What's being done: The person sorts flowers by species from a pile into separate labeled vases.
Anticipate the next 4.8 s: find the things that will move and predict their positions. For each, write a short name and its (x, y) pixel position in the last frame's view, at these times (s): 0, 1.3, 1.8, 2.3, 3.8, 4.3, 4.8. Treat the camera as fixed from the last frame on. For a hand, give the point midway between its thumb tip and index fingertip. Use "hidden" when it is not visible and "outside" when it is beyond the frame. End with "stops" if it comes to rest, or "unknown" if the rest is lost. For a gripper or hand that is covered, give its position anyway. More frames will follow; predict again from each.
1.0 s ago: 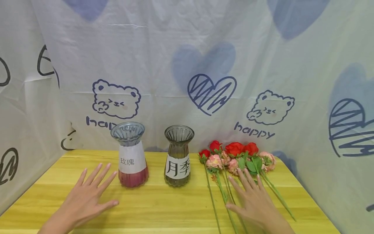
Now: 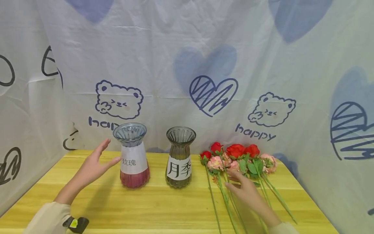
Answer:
small red rosebud on a stem: (209, 183) (209, 183) (209, 183) (208, 181) (227, 161) (230, 148) (228, 130)
left hand: (117, 145) (125, 129) stops
right hand: (222, 173) (209, 177) (208, 181) (205, 182) (221, 163) (224, 148) (225, 128)

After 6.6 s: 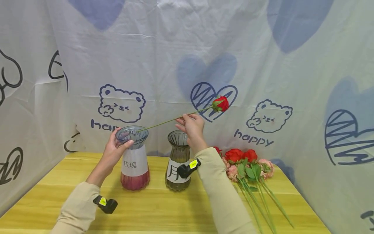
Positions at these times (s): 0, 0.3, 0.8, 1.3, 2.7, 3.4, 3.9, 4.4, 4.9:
small red rosebud on a stem: (187, 115) (181, 114) (157, 102) (136, 108) (133, 129) stops
small red rosebud on a stem: (217, 151) (217, 151) (217, 151) (217, 151) (217, 151) (217, 151) (217, 151) (217, 151) (224, 179)
right hand: (183, 115) (177, 114) (153, 110) (136, 111) (165, 126) (213, 156) (226, 172) (225, 182) (225, 188)

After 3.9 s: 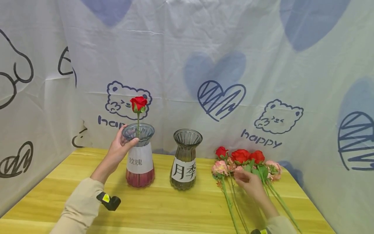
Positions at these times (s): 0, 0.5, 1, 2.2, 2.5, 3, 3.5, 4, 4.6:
small red rosebud on a stem: (231, 178) (231, 178) (230, 180) (249, 170) (251, 169) (248, 160) (242, 136) (227, 119) (210, 116)
right hand: (231, 173) (231, 182) (230, 189) (238, 174) (239, 171) (238, 159) (231, 137) (217, 120) (201, 117)

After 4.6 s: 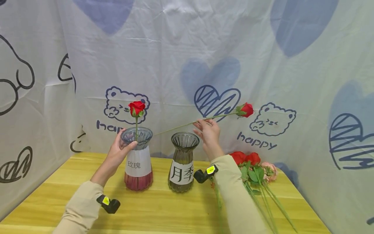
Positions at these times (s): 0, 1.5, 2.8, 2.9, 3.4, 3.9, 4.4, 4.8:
small red rosebud on a stem: (207, 119) (165, 104) (151, 123) stops
right hand: (198, 120) (159, 114) (149, 123) (152, 125) (181, 147) (220, 160) (242, 177) (245, 186)

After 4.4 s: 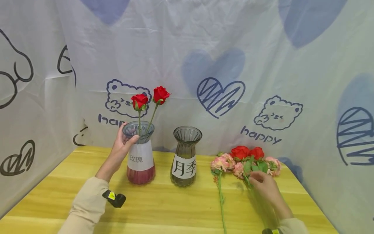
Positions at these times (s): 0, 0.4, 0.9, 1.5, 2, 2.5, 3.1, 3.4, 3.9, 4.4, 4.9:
large open red rose with leafy stem: (248, 175) (248, 175) (248, 175) (247, 177) (252, 170) (248, 160) (244, 144) (244, 138) (237, 127) (225, 114) (212, 109)
right hand: (245, 173) (248, 181) (248, 186) (244, 182) (245, 172) (243, 158) (237, 143) (238, 136) (229, 126) (216, 114) (204, 109)

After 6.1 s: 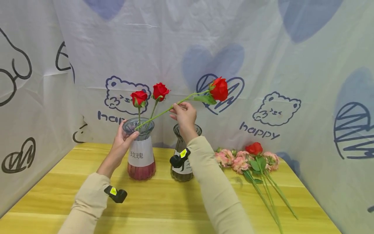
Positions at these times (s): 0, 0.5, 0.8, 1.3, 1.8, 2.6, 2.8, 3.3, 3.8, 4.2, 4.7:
large open red rose with leafy stem: (182, 101) (169, 96) (155, 98) (141, 114) (133, 121) stops
right hand: (174, 104) (160, 107) (151, 110) (144, 116) (156, 115) (210, 122) (227, 133) (255, 154) (265, 173) (262, 179) (261, 181)

